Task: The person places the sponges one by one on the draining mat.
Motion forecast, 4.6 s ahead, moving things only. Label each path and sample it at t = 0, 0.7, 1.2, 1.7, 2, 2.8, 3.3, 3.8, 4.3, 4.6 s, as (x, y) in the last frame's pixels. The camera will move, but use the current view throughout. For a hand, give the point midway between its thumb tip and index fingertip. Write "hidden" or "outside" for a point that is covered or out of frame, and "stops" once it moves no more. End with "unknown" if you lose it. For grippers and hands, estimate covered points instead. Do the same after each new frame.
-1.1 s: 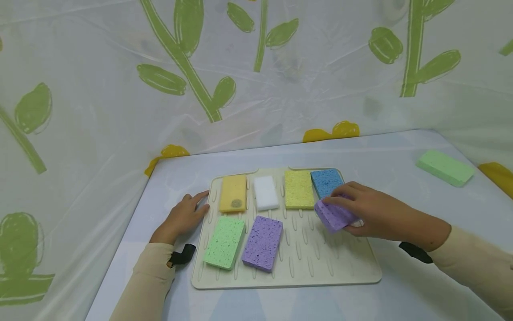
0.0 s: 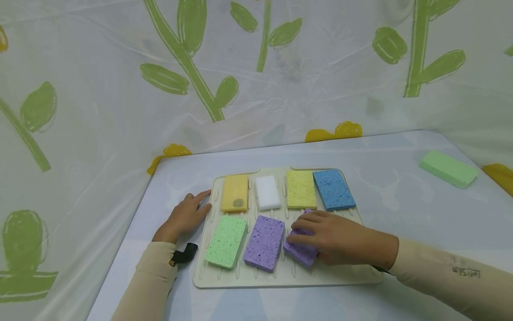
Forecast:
right hand: (302, 249) (299, 252) (297, 253) (298, 252) (300, 252) (302, 253) (314, 227) (350, 194) (386, 179) (402, 170)

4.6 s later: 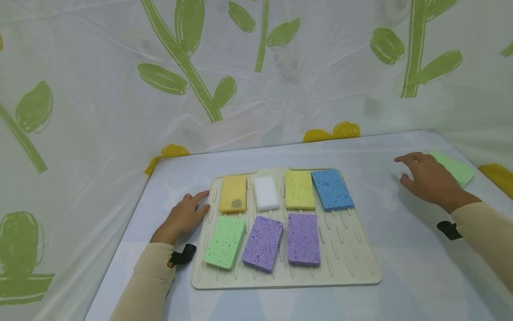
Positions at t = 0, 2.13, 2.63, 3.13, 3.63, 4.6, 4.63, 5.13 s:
light green sponge: (447, 168) (442, 168) (442, 168) (440, 168) (426, 169) (386, 172) (385, 172) (369, 184)
right hand: (400, 170) (446, 170) (447, 171) (442, 174) (427, 172) (388, 176) (387, 177) (371, 189)

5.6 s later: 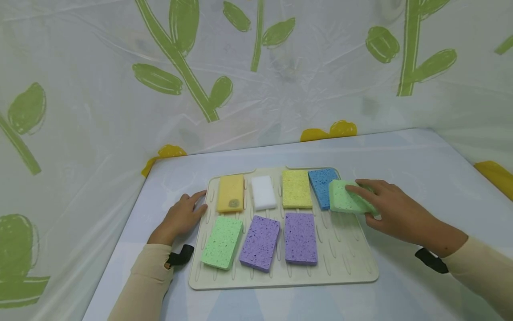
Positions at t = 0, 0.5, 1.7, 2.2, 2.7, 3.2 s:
light green sponge: (353, 197) (346, 208) (350, 230) (346, 230) (344, 233) hidden
right hand: (356, 202) (348, 215) (349, 236) (341, 237) (337, 237) unknown

